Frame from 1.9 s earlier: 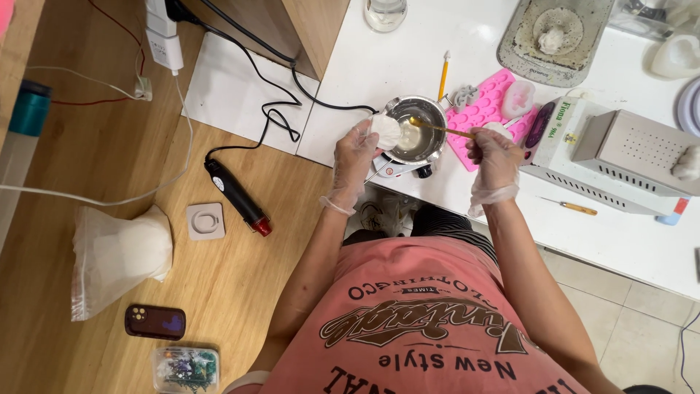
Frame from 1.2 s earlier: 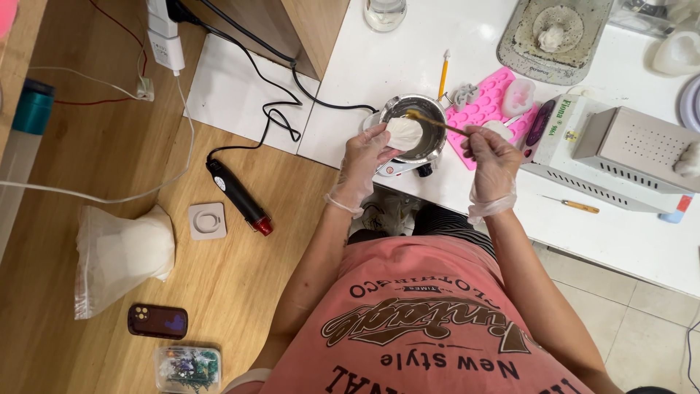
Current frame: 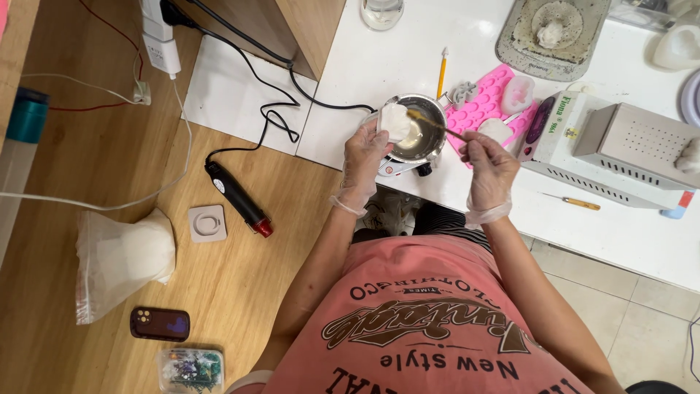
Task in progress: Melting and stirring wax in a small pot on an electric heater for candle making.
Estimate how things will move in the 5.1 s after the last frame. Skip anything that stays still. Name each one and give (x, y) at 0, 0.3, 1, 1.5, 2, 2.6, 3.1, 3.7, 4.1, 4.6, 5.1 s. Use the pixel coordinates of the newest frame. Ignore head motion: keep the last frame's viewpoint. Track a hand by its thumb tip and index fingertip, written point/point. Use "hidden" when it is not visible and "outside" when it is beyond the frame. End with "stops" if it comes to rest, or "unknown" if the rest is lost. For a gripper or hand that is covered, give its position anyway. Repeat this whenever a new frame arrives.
right hand: (472, 142)/(466, 134) (466, 137)/(462, 130) (464, 140)/(457, 135) (469, 146)/(464, 139) (464, 140)/(459, 135) (465, 146)/(461, 137) (459, 138)/(453, 136) (460, 160)/(457, 151) (459, 139)/(453, 135) (477, 143)/(471, 137) (470, 152)/(468, 142)

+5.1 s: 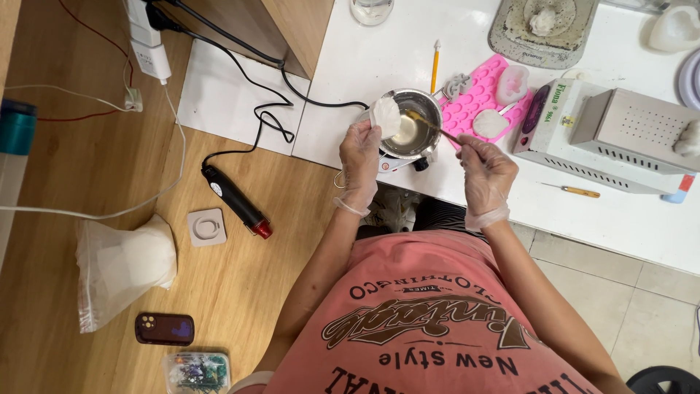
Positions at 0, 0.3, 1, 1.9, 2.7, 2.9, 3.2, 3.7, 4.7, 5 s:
white molded wax piece: (385, 115) (383, 118) (379, 120) (380, 118) (389, 126) (390, 127) (389, 127) (382, 128) (388, 131) (382, 132)
long gold spoon: (436, 128) (433, 130) (421, 133) (418, 132) (427, 131) (422, 135) (427, 132) (428, 132) (436, 119) (428, 131)
left hand: (377, 129)/(377, 121) (375, 132)/(373, 125) (373, 134)/(370, 126) (373, 133)/(371, 125) (370, 128)/(374, 128) (373, 127)/(376, 128) (372, 130)/(375, 130) (367, 132)/(370, 128) (369, 120)/(378, 123) (363, 124)/(369, 122)
right hand: (464, 149)/(462, 139) (452, 138)/(448, 132) (440, 138)/(437, 133) (439, 139)/(439, 152) (464, 144)/(456, 160) (457, 149)/(453, 163) (459, 150)/(459, 160) (446, 133)/(449, 145) (465, 134)/(460, 147) (446, 133)/(447, 143)

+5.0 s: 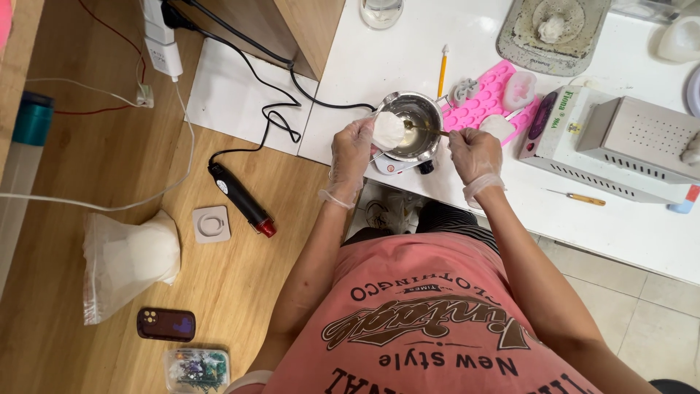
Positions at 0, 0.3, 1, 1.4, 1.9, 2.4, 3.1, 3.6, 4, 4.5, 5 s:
white molded wax piece: (388, 130) (384, 129) (401, 125) (394, 129) (393, 126) (405, 124) (384, 121) (388, 113) (398, 111) (389, 112) (389, 108)
long gold spoon: (434, 131) (434, 134) (440, 122) (439, 128) (447, 121) (427, 132) (430, 134) (442, 123) (432, 127) (435, 133) (443, 129)
left hand: (370, 122)/(376, 121) (364, 120)/(371, 118) (375, 115)/(387, 117) (375, 117)/(381, 117) (368, 116)/(377, 116) (382, 111)/(392, 115) (370, 115)/(371, 112) (373, 110)/(373, 108) (386, 110)/(386, 107) (382, 126)/(377, 112) (389, 127)/(380, 109)
right hand: (452, 133)/(453, 144) (460, 136)/(456, 147) (472, 137)/(466, 150) (457, 130)/(460, 143) (477, 130)/(471, 144) (460, 150)/(452, 163) (454, 133)/(453, 147) (475, 135)/(466, 149) (461, 146)/(457, 160) (451, 136)/(457, 148) (473, 144)/(465, 155)

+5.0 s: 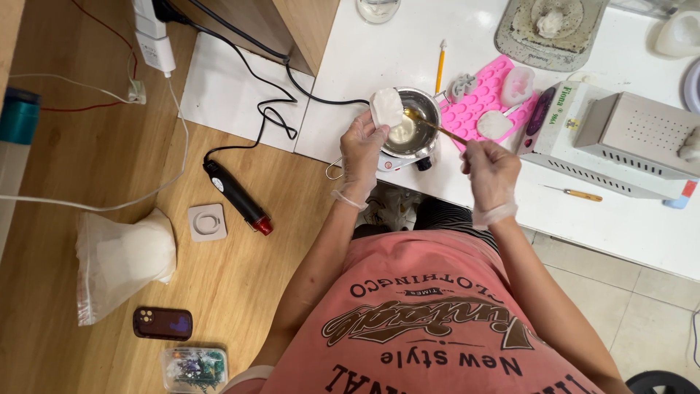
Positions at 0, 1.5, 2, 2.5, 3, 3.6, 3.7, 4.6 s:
long gold spoon: (440, 129) (424, 133) (429, 131) (429, 136) (435, 137) (429, 141) (434, 133) (423, 137)
right hand: (470, 144)/(462, 155) (451, 151)/(450, 162) (448, 137)/(451, 148) (460, 152)/(451, 165) (457, 154)/(457, 164) (458, 150)/(451, 161) (464, 150)/(455, 163) (444, 142)/(442, 156)

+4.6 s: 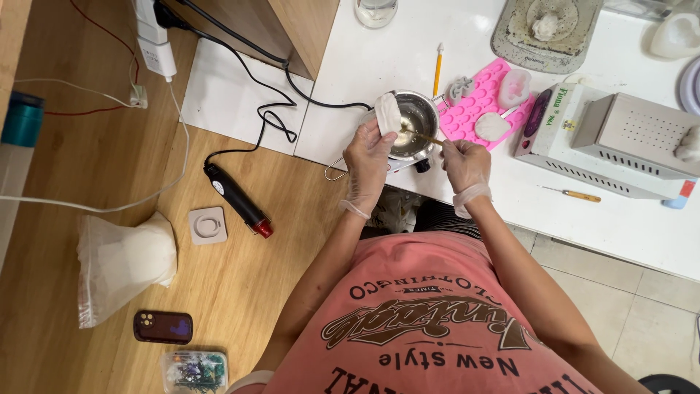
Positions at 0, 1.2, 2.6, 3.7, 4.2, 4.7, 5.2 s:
white molded wax piece: (387, 114) (396, 132) (380, 129) (392, 120) (387, 118) (390, 114) (384, 115)
long gold spoon: (424, 137) (433, 127) (429, 130) (437, 130) (425, 142) (419, 141) (436, 129)
left hand: (392, 134)/(385, 117) (383, 135)/(384, 133) (373, 133)/(373, 128) (383, 127)/(384, 121) (384, 132)/(381, 120) (385, 126)/(384, 119) (385, 130)/(378, 118)
right hand: (446, 141)/(444, 155) (449, 135)/(453, 142) (451, 135)/(452, 145) (461, 150)/(459, 162) (448, 145)/(444, 157) (449, 161)/(444, 175) (452, 141)/(457, 154)

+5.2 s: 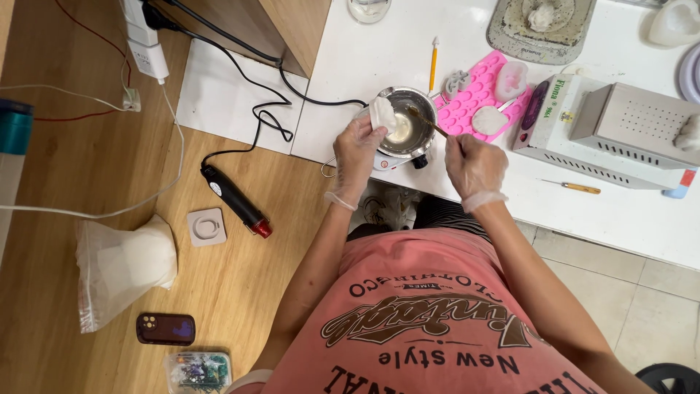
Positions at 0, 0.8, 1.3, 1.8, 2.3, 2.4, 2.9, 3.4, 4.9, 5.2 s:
white molded wax piece: (382, 114) (383, 109) (384, 113) (385, 116) (400, 126) stops
long gold spoon: (434, 127) (418, 139) (435, 128) (434, 132) (425, 131) (431, 128) (426, 139) (425, 132) (431, 123) (445, 114)
left hand: (383, 129)/(376, 117) (384, 126)/(379, 116) (387, 131)/(380, 116) (376, 126)/(377, 119) (381, 125)/(389, 127) (382, 125)/(388, 127) (389, 135)/(387, 127) stops
right hand: (450, 138)/(456, 151) (446, 159)/(440, 173) (452, 142)/(454, 155) (461, 142)/(455, 154) (455, 150)/(453, 161) (457, 147)/(457, 158) (447, 142)/(444, 154) (458, 150)/(454, 163) (459, 139)/(459, 152) (469, 130)/(468, 144)

